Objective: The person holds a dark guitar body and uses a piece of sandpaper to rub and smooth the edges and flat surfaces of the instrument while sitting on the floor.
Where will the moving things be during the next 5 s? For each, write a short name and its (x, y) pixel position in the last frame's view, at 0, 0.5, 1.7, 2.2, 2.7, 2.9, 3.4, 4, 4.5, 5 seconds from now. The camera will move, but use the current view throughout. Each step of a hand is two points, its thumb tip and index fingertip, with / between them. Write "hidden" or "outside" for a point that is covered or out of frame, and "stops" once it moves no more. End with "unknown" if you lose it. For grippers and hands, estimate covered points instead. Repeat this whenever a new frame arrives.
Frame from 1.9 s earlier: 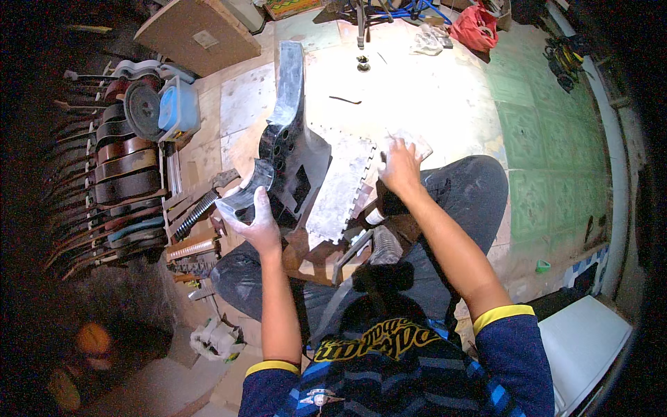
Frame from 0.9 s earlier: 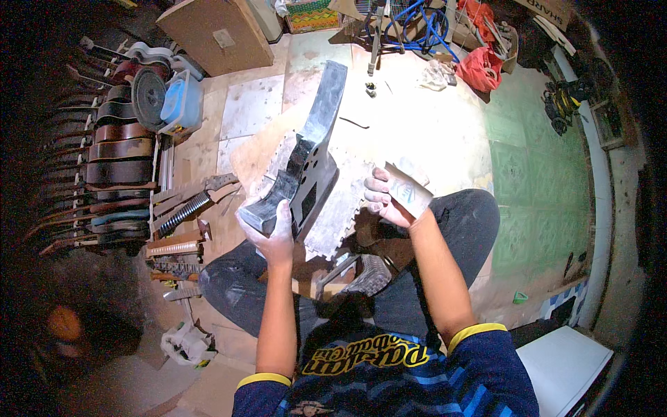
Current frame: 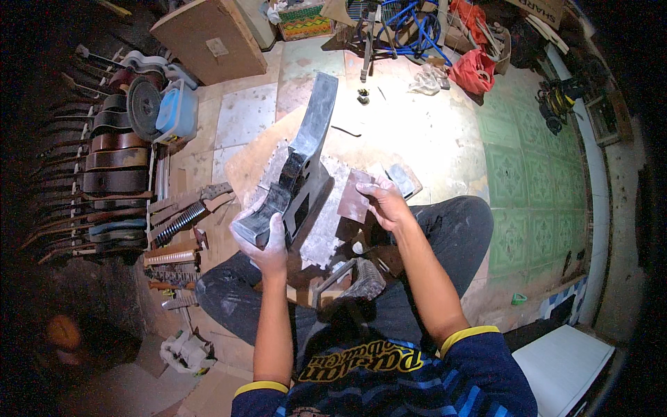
dark guitar body: (298, 172) (303, 167) (306, 197) (306, 198) (309, 194) (310, 194) (316, 197) (308, 199) (310, 202) (275, 210)
piece of sandpaper: (356, 196) (336, 224) (280, 266) (280, 265) (279, 249) (277, 246) (282, 252) (270, 270) (273, 259) (319, 266)
left hand: (274, 214)/(246, 212) (263, 224)/(251, 228) (286, 276)/(275, 270) (281, 272)/(271, 266) (275, 271)/(266, 262) (274, 269)/(266, 256) (276, 271)/(270, 257) (273, 279)/(270, 263) (256, 270)/(257, 254) (227, 263)/(245, 254)
right hand: (360, 185)/(359, 174) (342, 237)/(327, 211) (322, 291)/(287, 268) (322, 288)/(288, 264) (317, 273)/(282, 250) (314, 267)/(278, 247) (314, 269)/(283, 248) (302, 300)/(271, 276) (308, 284)/(282, 254) (337, 285)/(325, 261)

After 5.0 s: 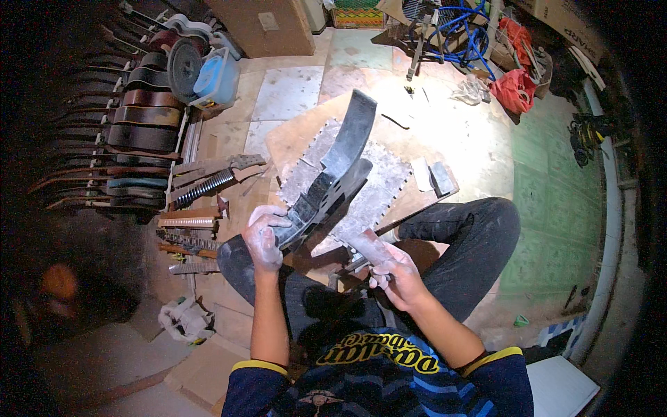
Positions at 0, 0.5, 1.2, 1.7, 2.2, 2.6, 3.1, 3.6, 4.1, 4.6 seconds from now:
dark guitar body: (328, 182) (327, 184) (366, 169) (367, 183) (368, 183) (366, 186) (366, 189) (368, 187) (374, 192) (373, 195)
piece of sandpaper: (365, 245) (365, 256) (344, 216) (333, 222) (330, 219) (332, 240) (337, 243) (341, 236) (336, 224) (338, 236)
left hand: (271, 227)/(286, 223) (265, 230)/(283, 228) (314, 229)/(313, 228) (307, 234)/(297, 230) (300, 230)/(294, 230) (300, 234)/(298, 227) (306, 241)/(300, 226) (308, 242)/(301, 220) (307, 248)/(301, 217) (317, 257)/(309, 217)
right hand: (375, 268)/(365, 243) (378, 270)/(359, 246) (354, 246)/(345, 220) (345, 258)/(326, 222) (346, 254)/(323, 218) (351, 269)/(333, 231) (353, 272)/(333, 235) (353, 267)/(334, 229) (351, 258)/(328, 225) (365, 256)/(335, 230)

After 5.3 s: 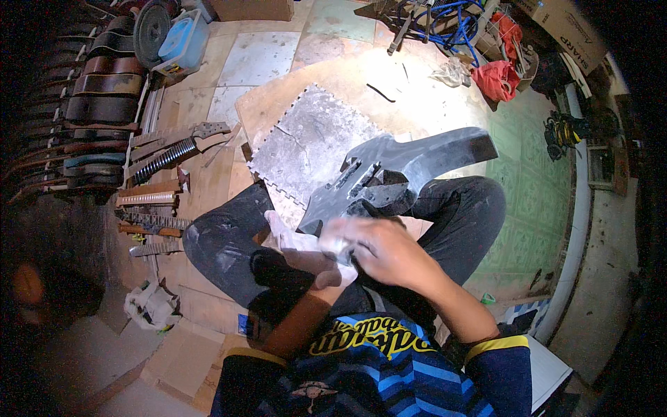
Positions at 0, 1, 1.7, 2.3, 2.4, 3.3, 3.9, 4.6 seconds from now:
dark guitar body: (386, 177) (389, 175) (384, 171) (368, 163) (361, 163) (336, 144) (342, 133) (367, 136)
piece of sandpaper: (333, 240) (345, 246) (331, 248) (322, 226) (317, 236) (293, 220) (323, 188) (325, 197)
left hand: (343, 259)/(324, 201) (314, 240)/(305, 189) (296, 237)/(293, 189) (275, 221)/(292, 178) (270, 215)/(290, 176) (249, 182)/(285, 165) (259, 170)/(297, 154) (296, 169)/(302, 142)
right hand: (359, 245)/(328, 227) (375, 245)/(340, 230) (367, 257)/(324, 244) (344, 257)/(319, 229) (340, 264)/(314, 237) (295, 248)/(294, 215) (312, 230)/(312, 190) (339, 230)/(324, 191)

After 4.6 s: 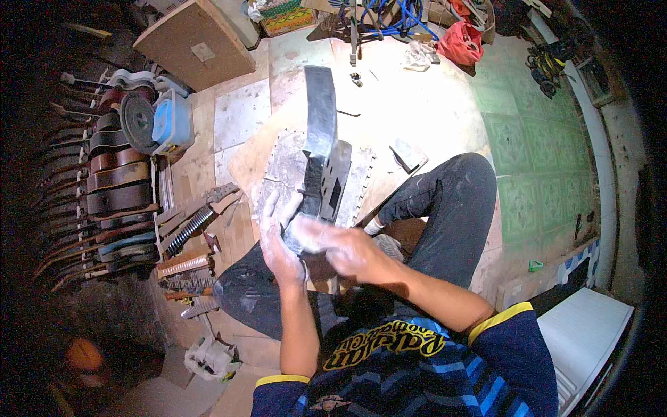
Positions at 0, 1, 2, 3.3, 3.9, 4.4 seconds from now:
dark guitar body: (321, 167) (303, 168) (303, 160) (332, 179) (341, 186) (334, 187)
piece of sandpaper: (302, 231) (285, 236) (346, 209) (301, 250) (317, 239) (319, 255)
left hand: (267, 218)/(272, 192) (249, 211)/(256, 189) (275, 216)/(257, 185) (253, 266)/(288, 206) (254, 269)/(276, 220) (284, 275)/(290, 240)
right hand: (325, 255)/(299, 227) (306, 259)/(279, 235) (351, 222)/(341, 211) (328, 286)/(294, 263) (343, 257)/(314, 237) (336, 273)/(315, 254)

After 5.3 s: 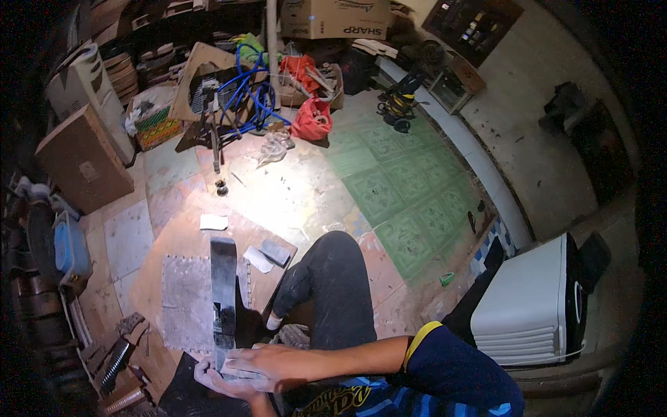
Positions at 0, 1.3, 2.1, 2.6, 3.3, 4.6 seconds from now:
dark guitar body: (224, 308) (232, 306) (235, 305) (232, 305) (241, 305) (233, 308)
left hand: (223, 377)/(208, 364) (203, 381)/(204, 361) (206, 375)/(208, 356) (204, 378)/(207, 360) (214, 382)/(201, 366) (206, 382)/(201, 359)
right hand: (256, 381)/(234, 369) (255, 386)/(233, 377) (251, 373)/(232, 360) (247, 379)/(227, 366) (253, 390)/(228, 376) (250, 371)/(222, 358)

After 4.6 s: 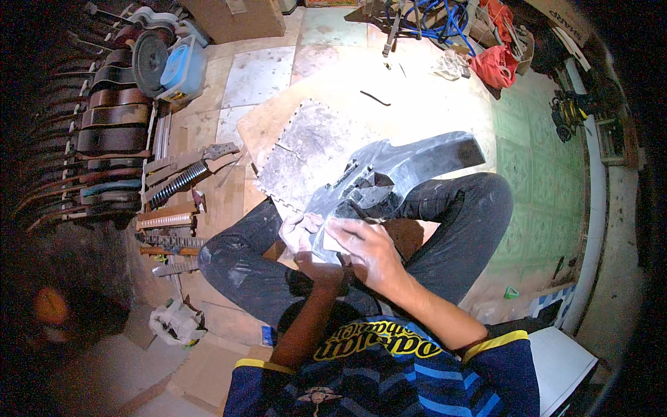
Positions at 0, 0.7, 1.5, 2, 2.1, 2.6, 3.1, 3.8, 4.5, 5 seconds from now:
dark guitar body: (377, 182) (381, 182) (388, 189) (379, 181) (371, 178) (362, 165) (350, 158) (355, 165) stops
piece of sandpaper: (335, 238) (330, 243) (338, 239) (342, 231) (323, 246) (289, 235) (300, 223) (297, 224) (299, 224) (306, 225)
left hand: (295, 245)/(300, 215) (306, 238)/(304, 216) (323, 244)/(321, 227) (303, 228)/(307, 212) (295, 223)/(309, 207) (272, 207)/(283, 191) (267, 210)/(275, 195) (285, 219)/(297, 202) (310, 229)/(321, 219) (311, 233)/(322, 226)
right hand: (344, 256)/(327, 227) (349, 255)/(329, 231) (363, 252)/(342, 235) (362, 246)/(336, 223) (344, 267)/(317, 243) (318, 274)/(292, 250) (315, 263)/(297, 224) (313, 258)/(295, 222) (310, 252)/(300, 218) (320, 261)/(307, 222)

